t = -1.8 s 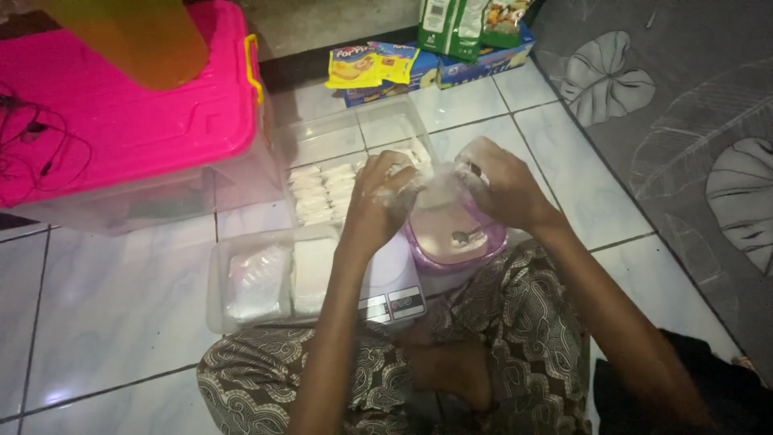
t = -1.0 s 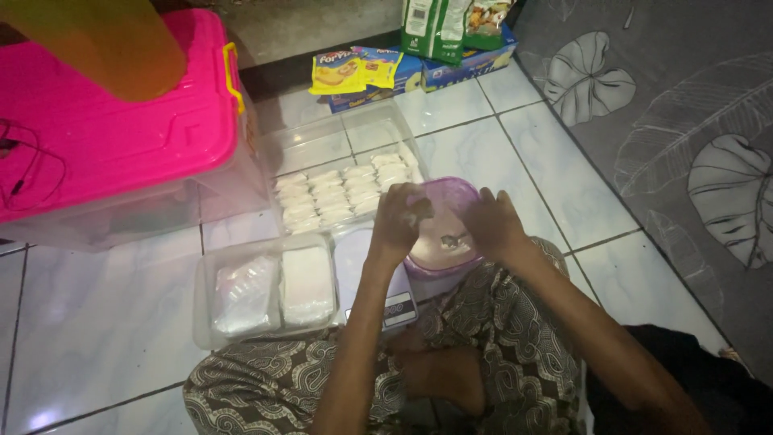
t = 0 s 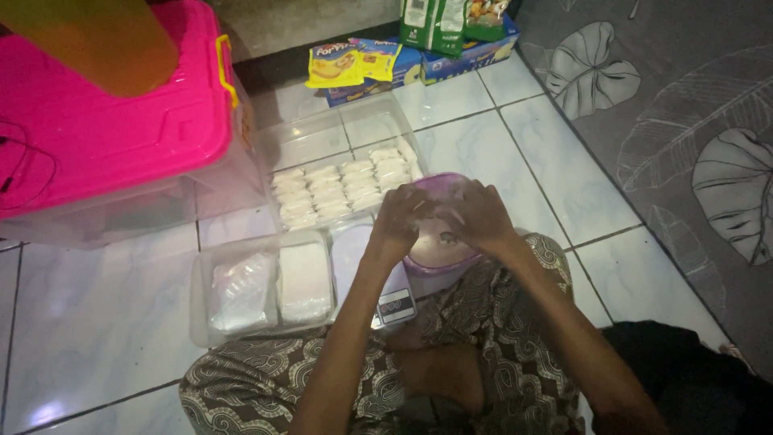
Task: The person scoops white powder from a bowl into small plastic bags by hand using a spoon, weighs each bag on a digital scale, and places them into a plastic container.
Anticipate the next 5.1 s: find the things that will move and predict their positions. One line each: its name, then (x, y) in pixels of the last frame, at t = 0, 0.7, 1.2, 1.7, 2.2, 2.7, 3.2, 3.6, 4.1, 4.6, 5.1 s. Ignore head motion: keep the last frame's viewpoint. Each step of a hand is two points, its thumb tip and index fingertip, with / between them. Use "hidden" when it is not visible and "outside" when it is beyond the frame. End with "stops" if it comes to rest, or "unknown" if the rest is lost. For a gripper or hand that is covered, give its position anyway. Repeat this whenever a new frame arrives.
metal spoon: (453, 237) (453, 237) (453, 237) (453, 237) (453, 237) (457, 226) (461, 220) (495, 195) (491, 168) (481, 175) (469, 190)
left hand: (412, 214)/(429, 211) (421, 207)/(429, 206) (418, 208)/(429, 187) (417, 215)/(425, 187) (417, 215)/(425, 186) (421, 218)/(429, 189) stops
right hand: (436, 208)/(442, 202) (453, 208)/(459, 204) (452, 211)/(460, 204) (469, 222)/(479, 212) (478, 230)/(474, 229) (450, 238)/(452, 231) (463, 204)/(473, 224) (518, 175)/(517, 203) (519, 139)/(512, 175) (493, 156)/(495, 184) (466, 186)/(475, 204)

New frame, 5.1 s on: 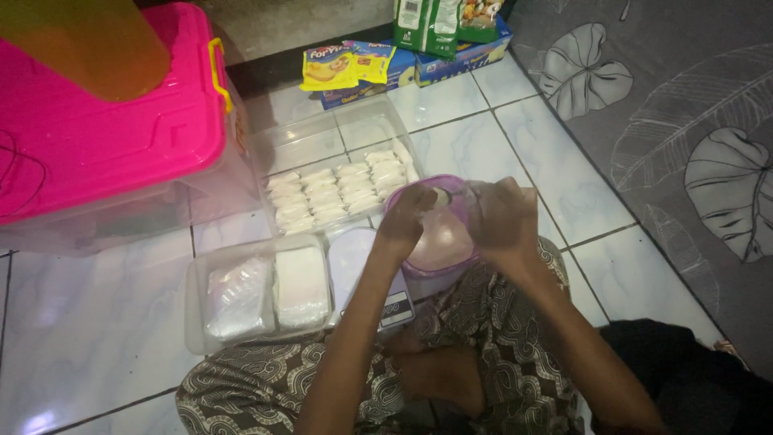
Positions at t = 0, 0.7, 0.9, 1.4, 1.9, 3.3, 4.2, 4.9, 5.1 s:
small clear plastic bag: (437, 220) (439, 224) (440, 224) (434, 225) (436, 222) (431, 216) (434, 216) (385, 235) (360, 252)
metal spoon: (465, 195) (470, 200) (471, 204) (459, 215) (485, 204) (464, 243) stops
left hand: (410, 219)/(428, 193) (416, 211)/(441, 194) (416, 215)/(431, 196) (413, 217)/(427, 196) (426, 204)/(427, 193) (406, 212)/(416, 204) (413, 211)/(417, 211) (407, 272)/(377, 232) (374, 276)/(354, 249)
right hand: (462, 190)/(472, 208) (479, 219)/(473, 214) (479, 227)/(475, 216) (458, 227)/(467, 233) (509, 220)/(502, 217) (453, 196)/(453, 196) (460, 202)/(463, 209) (405, 222)/(405, 227) (379, 240)/(379, 245)

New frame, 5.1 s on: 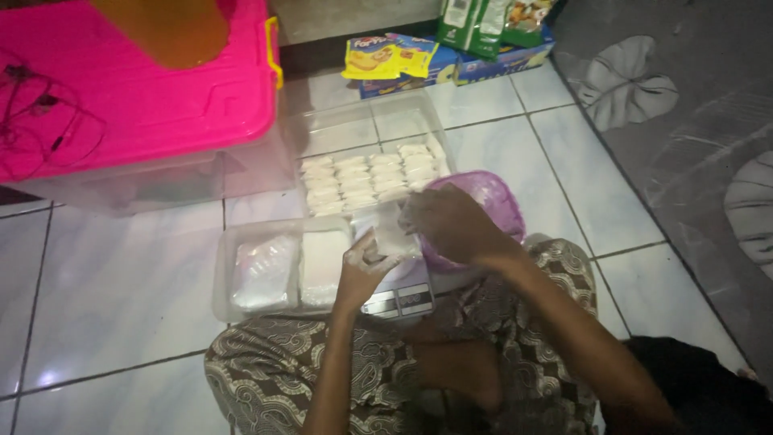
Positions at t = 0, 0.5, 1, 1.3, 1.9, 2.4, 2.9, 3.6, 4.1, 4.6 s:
small clear plastic bag: (394, 232) (382, 234) (375, 240) (372, 232) (372, 222) (373, 219) (376, 219) (377, 219) (378, 218) (388, 224)
left hand: (404, 257)/(386, 230) (397, 257)/(380, 235) (394, 252)/(371, 230) (383, 249)/(358, 230) (371, 243)/(364, 231) (360, 240)/(364, 226) (368, 240)/(369, 230) (375, 222)/(360, 208) (363, 204)/(367, 195) (380, 229)/(390, 227)
right hand: (416, 222)/(415, 226) (402, 234)/(399, 229) (398, 233)/(393, 226) (391, 210)/(385, 201) (387, 203)/(384, 195) (419, 274)/(412, 267) (403, 279)/(405, 277) (412, 258)/(413, 238) (416, 252)/(419, 234) (415, 251)/(416, 237)

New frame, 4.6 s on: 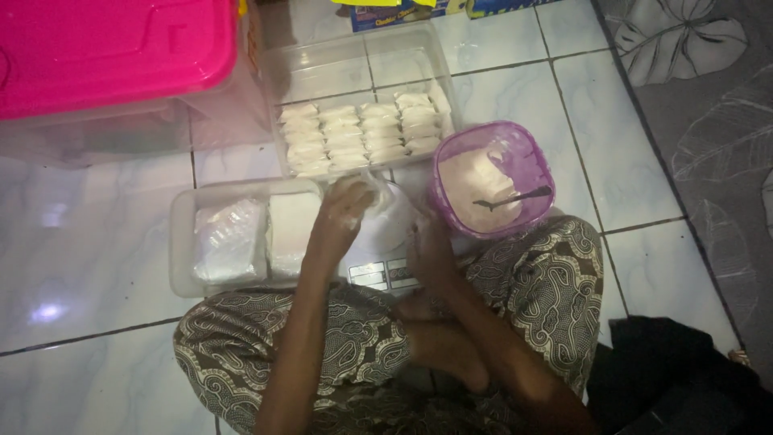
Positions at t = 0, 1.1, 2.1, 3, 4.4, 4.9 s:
small clear plastic bag: (376, 196) (375, 220) stops
left hand: (366, 200)/(378, 199) (367, 214)/(363, 206) (393, 247)/(373, 228) (392, 245)/(378, 225) (386, 236)/(368, 225) (389, 239)/(364, 207)
right hand: (406, 224)/(408, 207) (389, 220)/(397, 224) (380, 226)/(396, 227) (387, 227)/(398, 228) (523, 193)/(535, 193) (521, 193)/(524, 191)

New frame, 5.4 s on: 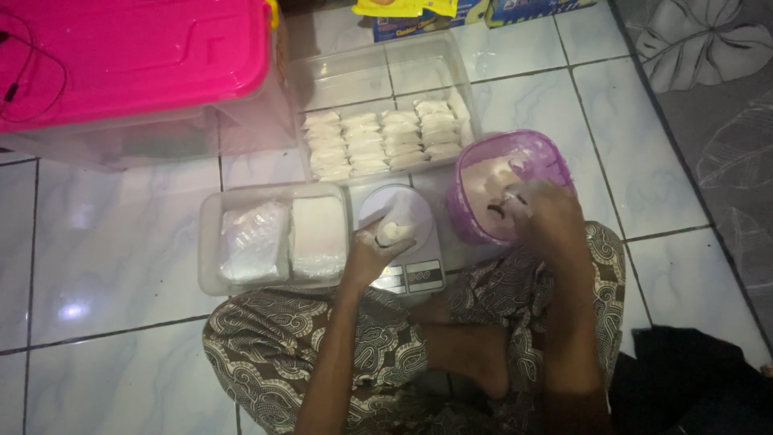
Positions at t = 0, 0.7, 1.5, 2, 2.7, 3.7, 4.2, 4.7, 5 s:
small clear plastic bag: (395, 226) (397, 228) (397, 235) (398, 235) (405, 232) (401, 231) (397, 234) (393, 241) (394, 250)
metal spoon: (508, 203) (521, 189) (437, 232) (438, 228) (476, 212) (526, 201) (515, 213) stops
left hand: (414, 238)/(396, 226) (414, 245)/(399, 230) (421, 255)/(411, 239) (416, 248)/(408, 237) (413, 253)/(406, 238) (416, 251)/(405, 234) (410, 246)/(395, 231) (407, 258)/(392, 249) (409, 264)/(395, 246)
right hand: (500, 203)/(509, 202) (553, 202)/(567, 202) (450, 243)/(442, 238) (461, 220)/(455, 223) (518, 206)/(513, 218) (534, 200)/(546, 205) (521, 217)/(534, 208) (518, 219)/(521, 212) (411, 244)/(412, 239)

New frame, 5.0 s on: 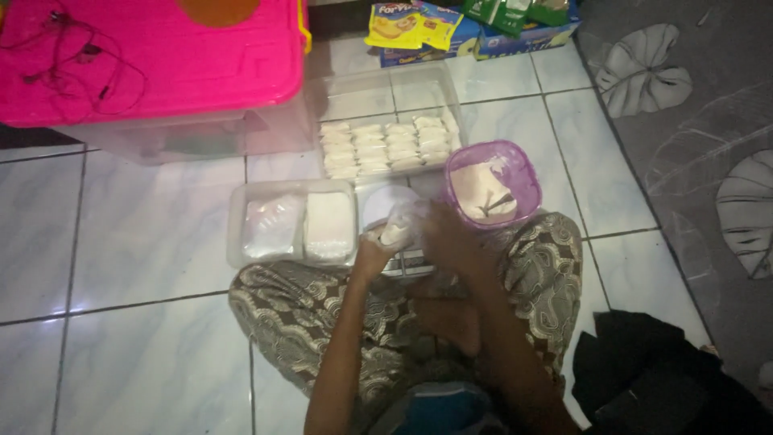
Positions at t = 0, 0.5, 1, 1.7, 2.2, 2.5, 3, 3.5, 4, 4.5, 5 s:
small clear plastic bag: (396, 228) (389, 220) (389, 217) (397, 211) (390, 212) (391, 210) (389, 206) (386, 190) stops
left hand: (407, 241)/(396, 228) (411, 241)/(385, 215) (407, 226)/(386, 212) (406, 234)/(390, 213) (385, 213)/(392, 206) (385, 215)/(391, 199) (381, 199)/(384, 191) (358, 178)/(369, 175) (368, 176)/(369, 173) (387, 230)/(383, 224) (390, 227)/(383, 223)
right hand: (410, 221)/(411, 218) (394, 213)/(394, 211) (399, 201)/(395, 193) (406, 202)/(394, 194) (398, 206)/(387, 191) (394, 211)/(395, 204) (399, 196)/(403, 197) (404, 169)/(407, 172) (404, 181)/(406, 179) (418, 234)/(422, 223) (426, 238)/(431, 235)

